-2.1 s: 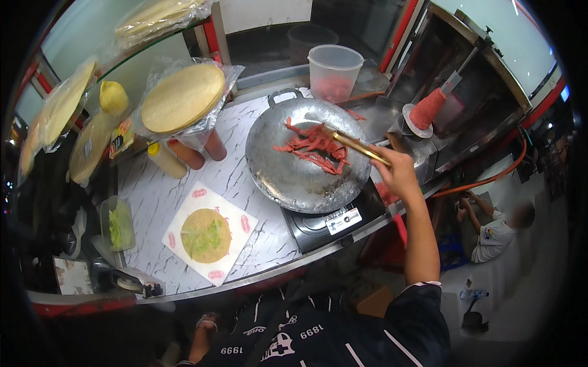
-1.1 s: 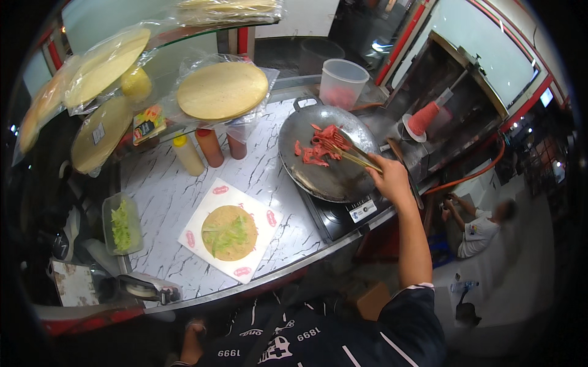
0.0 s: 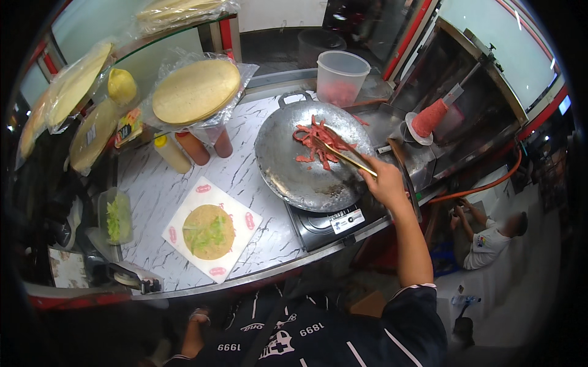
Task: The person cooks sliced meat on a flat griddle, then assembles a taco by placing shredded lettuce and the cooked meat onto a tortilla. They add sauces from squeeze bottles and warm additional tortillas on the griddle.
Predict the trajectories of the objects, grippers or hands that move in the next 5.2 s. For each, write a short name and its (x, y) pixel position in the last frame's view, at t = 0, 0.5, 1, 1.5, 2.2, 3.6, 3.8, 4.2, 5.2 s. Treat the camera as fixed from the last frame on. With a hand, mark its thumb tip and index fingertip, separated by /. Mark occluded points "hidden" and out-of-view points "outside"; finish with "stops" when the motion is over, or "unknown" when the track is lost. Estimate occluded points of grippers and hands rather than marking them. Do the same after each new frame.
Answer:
gold metal tongs: (349, 154) (342, 174) (370, 178) (339, 185) (361, 169) (352, 183) (351, 152) (347, 151) (376, 168)
bunch of red meat strips: (319, 142) (323, 145) (326, 146) (324, 145) (331, 143) (320, 148) (314, 149) (318, 155) (331, 154)
left hand: (207, 313)/(208, 310) (202, 318)/(204, 310) (192, 312)/(195, 306) (193, 311)/(197, 306) (197, 312)/(201, 308) (208, 319)/(210, 312) (205, 320)/(207, 312) unknown
right hand: (366, 169)/(367, 154) (358, 189)/(359, 173) (374, 197)/(382, 183) (355, 206)/(359, 189) (373, 188)/(377, 176) (372, 192)/(373, 176) (361, 174)/(362, 159) (364, 162)/(366, 148) (383, 184)/(391, 171)

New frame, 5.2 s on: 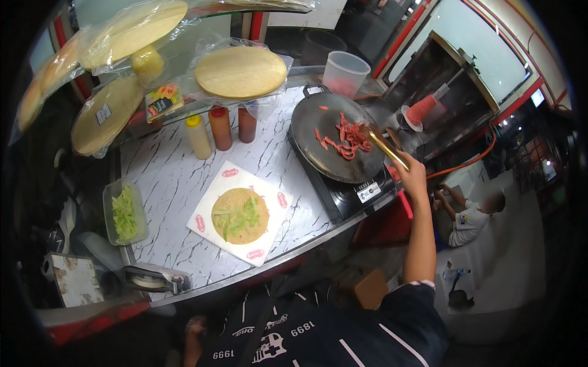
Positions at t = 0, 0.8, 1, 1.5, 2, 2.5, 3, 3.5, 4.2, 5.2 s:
gold metal tongs: (386, 149) (357, 131) (363, 116) (353, 156) (384, 152) (356, 142) (382, 127) (346, 137) (392, 124) (390, 148)
bunch of red meat strips: (348, 138) (330, 133) (329, 128) (339, 140) (341, 135) (337, 138) (357, 115) (367, 113) stops
right hand: (393, 161)/(398, 150) (376, 139)/(375, 129) (373, 129)/(371, 119) (367, 169)/(366, 156) (394, 168)/(397, 159) (367, 157)/(368, 142) (392, 138)/(391, 128) (358, 149)/(356, 137) (397, 138)/(399, 127) (403, 159)/(402, 146)

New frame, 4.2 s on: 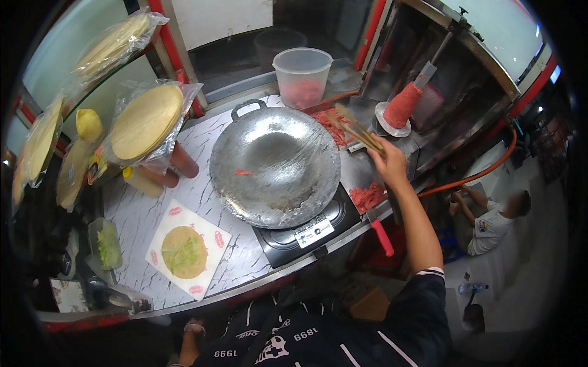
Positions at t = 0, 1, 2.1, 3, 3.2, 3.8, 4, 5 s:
gold metal tongs: (360, 132) (359, 166) (366, 131) (379, 225) (389, 222) (340, 176) (334, 173) (358, 207)
larger pale tortilla: hidden hidden (64, 125) (35, 128) (69, 276) (298, 151) stops
smaller pale tortilla: hidden hidden hidden hidden hidden hidden (106, 44) (132, 36)
right hand: (369, 150)/(371, 134) (378, 178)/(377, 160) (388, 148)/(384, 131) (392, 258)/(402, 233) (402, 253)/(413, 229) (358, 201)/(361, 182) (349, 191)/(349, 175) (373, 238)/(379, 218)

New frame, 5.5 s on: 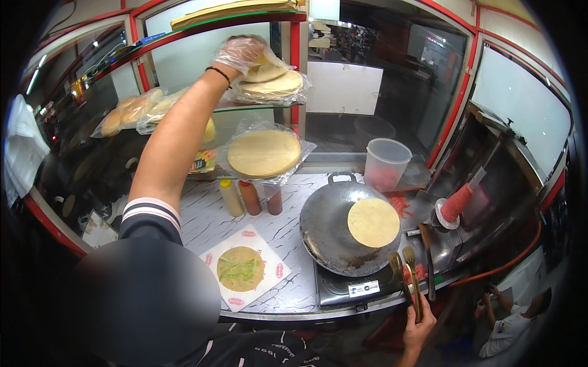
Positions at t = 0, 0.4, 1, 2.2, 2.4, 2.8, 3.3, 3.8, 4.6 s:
gold metal tongs: (409, 282) (408, 268) (414, 220) (251, 277) (258, 285) (301, 271) (411, 216) (431, 200) (273, 283)
bunch of red meat strips: (398, 206) (398, 206) (398, 206) (240, 273) stops
smaller pale tortilla: (265, 69) (232, 78) (325, 226) stops
left hand: (257, 54)/(255, 53) (216, 69)/(222, 63) (307, 238)/(312, 227) (216, 271)/(217, 266) (220, 272)/(222, 266) (215, 268)/(212, 253) (221, 272)/(216, 254) (200, 268)/(195, 254) (241, 286)/(237, 259)
right hand: (412, 307)/(422, 292) (412, 291)/(421, 276) (418, 230)/(421, 227) (275, 293)/(267, 281) (274, 302)/(271, 287) (319, 295)/(324, 277) (416, 227)/(419, 226) (436, 213)/(438, 205) (291, 299)/(289, 282)

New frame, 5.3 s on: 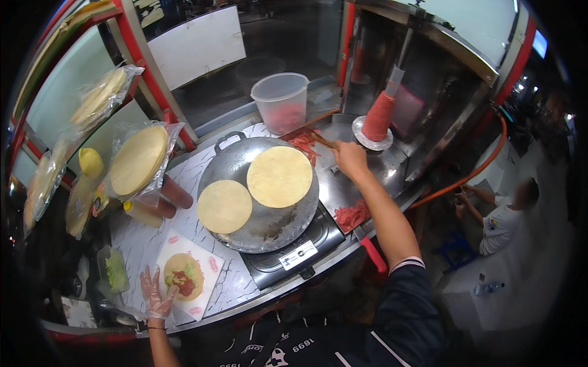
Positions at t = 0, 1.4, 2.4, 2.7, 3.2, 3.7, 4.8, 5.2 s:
gold metal tongs: (323, 140) (206, 286) (307, 133) (302, 188) (222, 224) (252, 218) (118, 175) (118, 175)
larger pale tortilla: (279, 176) (279, 176) (289, 151) (285, 175) (274, 182) stops
dark red sauce bottle with blue cap: (176, 194) (176, 194) (176, 194) (176, 194) (176, 194) (176, 194) (188, 220) (140, 256)
left hand: (177, 292)/(158, 271) (186, 287)/(180, 278) (170, 311)/(164, 298) (170, 334)/(168, 317) (182, 353)/(191, 349) (206, 348)/(210, 349) outside (196, 350)/(198, 348)
right hand: (334, 150)/(337, 146) (238, 299)/(232, 285) (349, 152)/(349, 132) (334, 202)/(337, 186) (275, 233)/(254, 220) (289, 226)/(291, 209) (189, 235)/(203, 206) (154, 260)/(160, 235)

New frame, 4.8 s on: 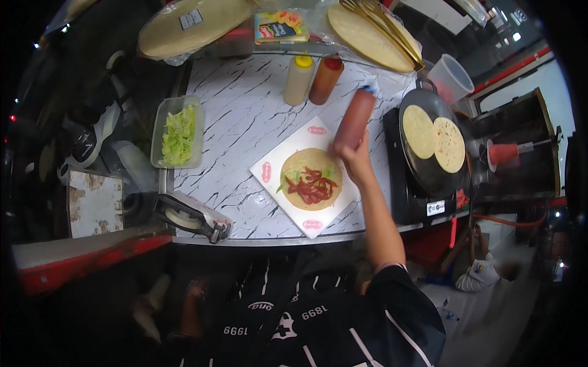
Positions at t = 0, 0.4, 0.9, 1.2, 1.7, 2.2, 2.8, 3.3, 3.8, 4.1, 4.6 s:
dark red sauce bottle with blue cap: (356, 119) (342, 138) (382, 134) (354, 85) stops
orange sauce bottle with red cap: (325, 80) (325, 80) (325, 80) (325, 80) (324, 74) (394, 170) (390, 176) (391, 182) (381, 178) (366, 178) (400, 180)
left hand: (208, 284)/(211, 282) (205, 254)/(206, 252) (211, 274)/(212, 272) (210, 263)/(210, 259) (218, 295)/(217, 293) (206, 262)/(203, 258) (203, 266)/(206, 261) (205, 253)/(206, 250) (206, 262)/(207, 262) stops
right hand: (342, 133)/(361, 112) (317, 145)/(332, 119) (369, 129)/(377, 114) (356, 82)/(347, 78) (306, 96)/(323, 79) (384, 169)/(391, 143) (389, 177)/(403, 162) (392, 185)/(408, 165) (384, 179)/(402, 160) (368, 179)/(389, 162) (411, 180)/(431, 155)

